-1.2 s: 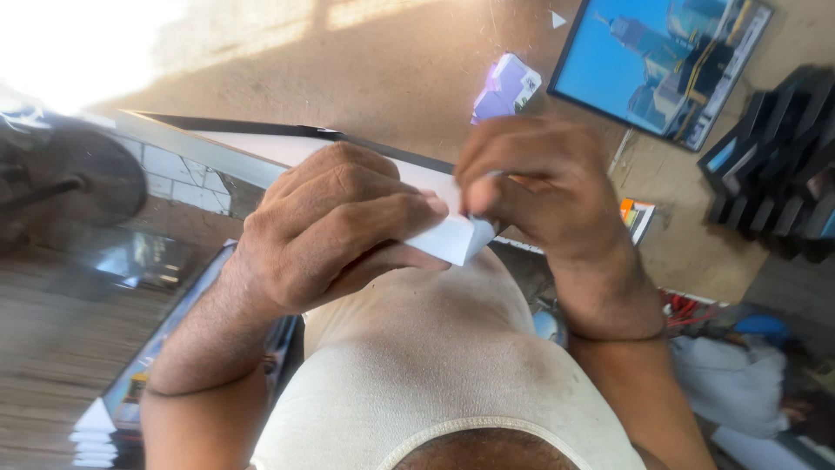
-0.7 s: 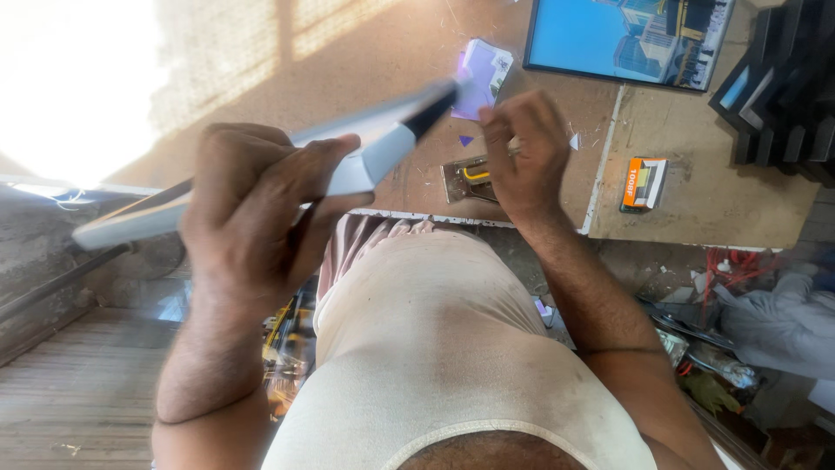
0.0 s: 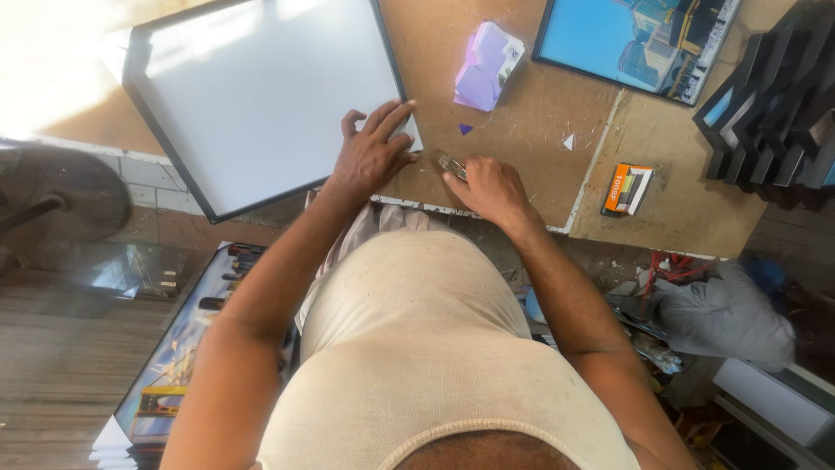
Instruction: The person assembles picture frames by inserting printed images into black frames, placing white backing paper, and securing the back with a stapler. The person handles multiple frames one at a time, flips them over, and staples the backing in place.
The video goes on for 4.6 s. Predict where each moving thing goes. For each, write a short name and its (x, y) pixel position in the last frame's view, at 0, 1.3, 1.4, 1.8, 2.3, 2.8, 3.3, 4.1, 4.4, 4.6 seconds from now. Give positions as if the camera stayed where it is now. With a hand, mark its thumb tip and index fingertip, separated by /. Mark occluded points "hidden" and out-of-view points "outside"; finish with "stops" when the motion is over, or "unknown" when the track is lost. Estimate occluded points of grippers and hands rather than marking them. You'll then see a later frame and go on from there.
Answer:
black picture frame with white backing: (261, 104) (267, 95) (276, 99) (341, 230) (227, 251) (230, 258) (279, 236) (247, 98) (263, 98) (272, 102)
metal staple gun with yellow handle: (455, 168) (480, 173) (480, 173) (480, 173) (480, 173) (480, 173) (477, 174) (473, 176) (448, 176) (437, 172)
white paper corner protector: (410, 133) (415, 130) (448, 97) (498, 146) (57, 238) (57, 234) (81, 198) (212, 226) (253, 213) (253, 213)
white paper corner protector: hidden hidden hidden (514, 58) (457, 186) (396, 197) (441, 286) (382, 153) (387, 141) (396, 148)
left hand: (412, 163)/(401, 151) (213, 215)/(212, 218) (216, 237)/(205, 233) (254, 248)/(216, 226) (429, 278)/(371, 174) (420, 259)/(396, 257) (427, 314)/(415, 263) (382, 175)/(376, 163) (390, 164)/(385, 152) (395, 172)/(381, 168)
right hand: (447, 179)/(467, 178) (470, 106)/(489, 89) (478, 97)/(488, 86) (553, 63)/(552, 60) (508, 197)/(549, 159) (485, 225)/(517, 188) (439, 246)/(438, 253) (454, 202)/(466, 173) (449, 190)/(465, 182) (429, 186)/(452, 184)

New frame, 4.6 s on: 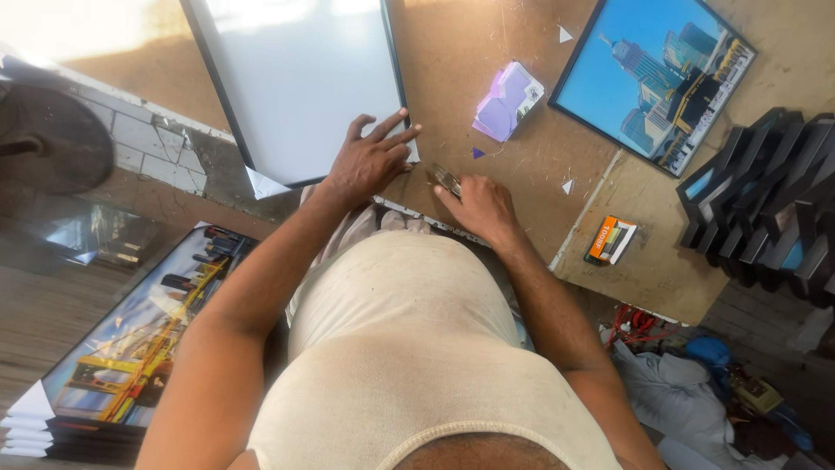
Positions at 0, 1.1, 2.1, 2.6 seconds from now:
black picture frame with white backing: (303, 81) (313, 51) outside outside
metal staple gun with yellow handle: (446, 180) (492, 199) (590, 221) (590, 221)
white paper corner protector: (412, 149) (430, 143) outside outside
left hand: (407, 171)/(394, 165) (311, 183)/(311, 178) unknown
right hand: (437, 191)/(458, 194) (486, 186)/(504, 182) outside outside

